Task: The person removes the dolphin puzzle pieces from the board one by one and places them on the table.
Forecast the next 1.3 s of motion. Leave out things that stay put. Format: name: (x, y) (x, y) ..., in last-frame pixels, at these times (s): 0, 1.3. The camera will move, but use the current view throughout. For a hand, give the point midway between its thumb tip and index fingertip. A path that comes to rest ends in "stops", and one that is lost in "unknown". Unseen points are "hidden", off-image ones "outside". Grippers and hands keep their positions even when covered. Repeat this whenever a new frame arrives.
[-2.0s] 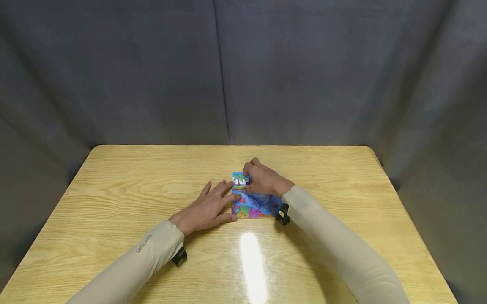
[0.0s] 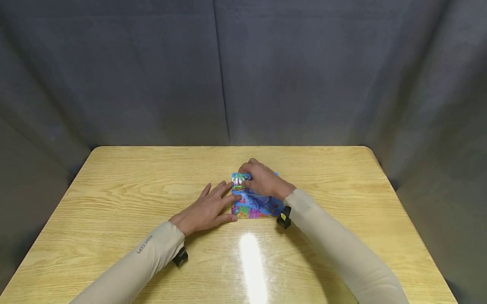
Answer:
palm tree puzzle piece: (239, 180) (272, 177)
right hand: (242, 178) (272, 173)

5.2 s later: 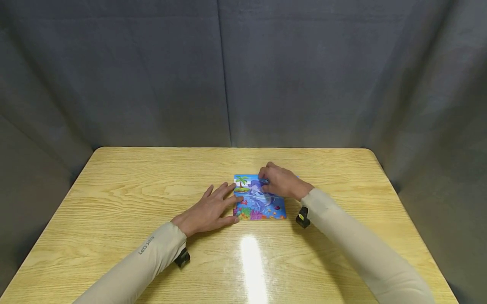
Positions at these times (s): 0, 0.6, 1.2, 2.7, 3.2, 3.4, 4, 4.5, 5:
dolphin head puzzle piece: (256, 182) (257, 181) (259, 181) (273, 177) (286, 178) (291, 178) (304, 180) (310, 181) (310, 181)
right hand: (261, 183) (259, 181) (260, 181) (275, 174) (287, 175) (292, 176) (304, 177) (310, 179) (310, 178)

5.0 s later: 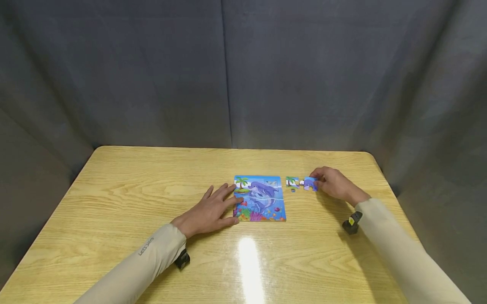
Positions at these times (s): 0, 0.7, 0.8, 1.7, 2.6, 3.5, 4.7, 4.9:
sky and dolphin back puzzle piece: (273, 184) (273, 184) (273, 184) (273, 184) (273, 184) (272, 183) (279, 182) (285, 181)
right hand: (309, 180) (308, 179) (308, 179) (293, 178) (275, 184) (274, 183) (282, 179) (287, 177)

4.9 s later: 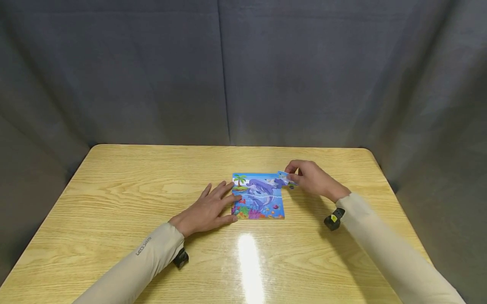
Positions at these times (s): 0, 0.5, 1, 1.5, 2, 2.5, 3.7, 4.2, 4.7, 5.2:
sky and dolphin back puzzle piece: (283, 178) (296, 176) (305, 176) (320, 175) (329, 182) stops
right hand: (286, 175) (297, 173) (306, 173) (318, 173) (328, 177) (326, 177) (317, 174) (282, 179) (257, 187) (249, 190)

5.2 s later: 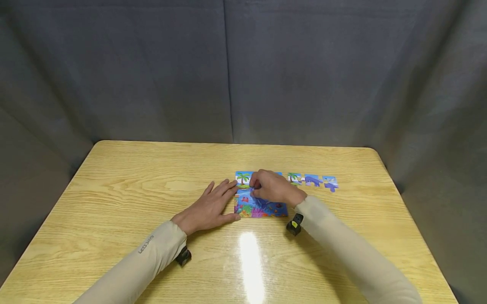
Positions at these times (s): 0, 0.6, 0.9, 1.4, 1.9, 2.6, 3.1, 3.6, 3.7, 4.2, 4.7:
red fish puzzle piece: (244, 195) (244, 195) (244, 193) (245, 193) (245, 193) (244, 196) (244, 194) (244, 193) (245, 189) (250, 188) (262, 185)
right hand: (251, 189) (251, 189) (251, 188) (249, 188) (248, 192) (246, 193) (247, 191) (248, 187) (248, 185) (253, 184) (267, 179)

